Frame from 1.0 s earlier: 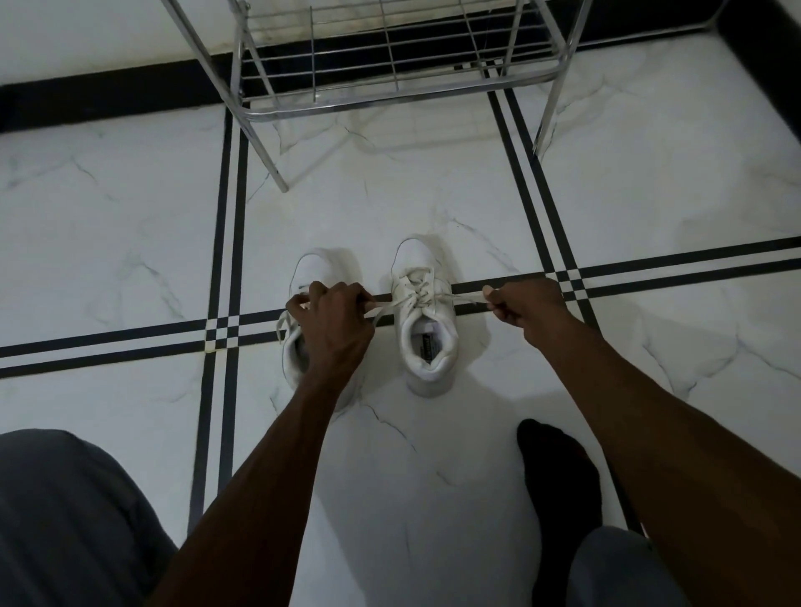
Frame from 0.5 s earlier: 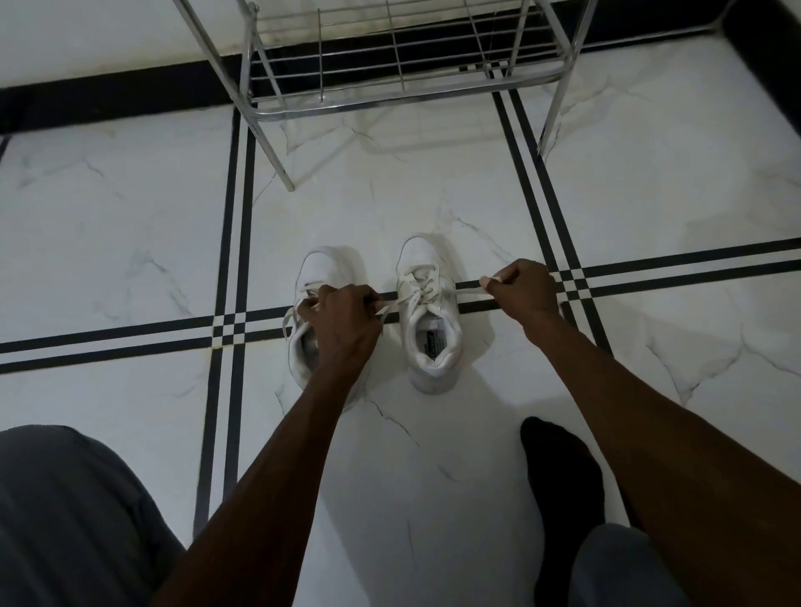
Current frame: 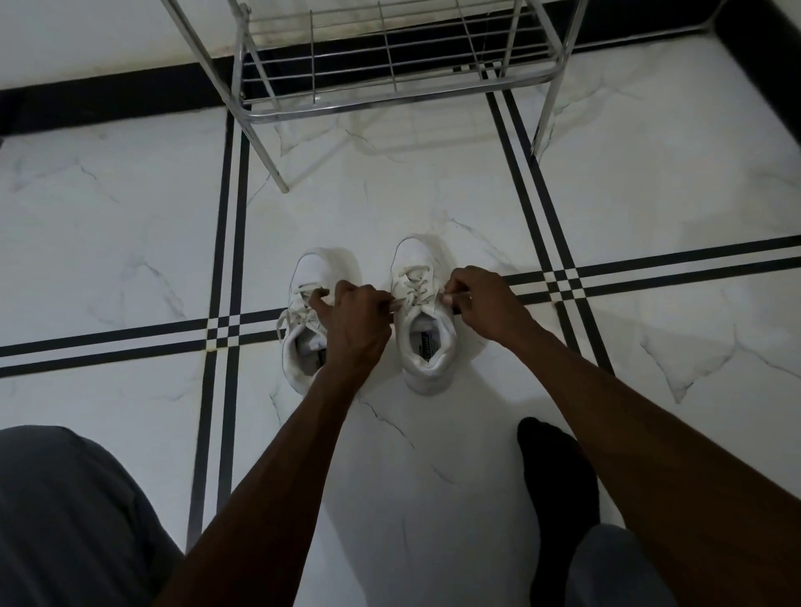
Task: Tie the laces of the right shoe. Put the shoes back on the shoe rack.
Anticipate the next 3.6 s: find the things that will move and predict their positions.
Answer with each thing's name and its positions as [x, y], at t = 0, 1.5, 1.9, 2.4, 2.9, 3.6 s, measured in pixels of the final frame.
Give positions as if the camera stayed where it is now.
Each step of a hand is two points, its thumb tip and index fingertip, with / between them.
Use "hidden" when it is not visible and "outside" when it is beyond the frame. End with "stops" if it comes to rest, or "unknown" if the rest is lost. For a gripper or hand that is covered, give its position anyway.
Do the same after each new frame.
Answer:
white right sneaker: [422, 314] [387, 311] [406, 284] [431, 192] outside outside
white left sneaker: [312, 319] [323, 325] [345, 293] [352, 202] outside outside
left hand: [373, 315]/[390, 312] [322, 355]/[305, 317] [339, 313]/[327, 288] [337, 239]/[320, 200] outside outside
right hand: [453, 301]/[454, 302] [399, 333]/[402, 299] [414, 304]/[422, 288] [451, 231]/[457, 188] outside outside

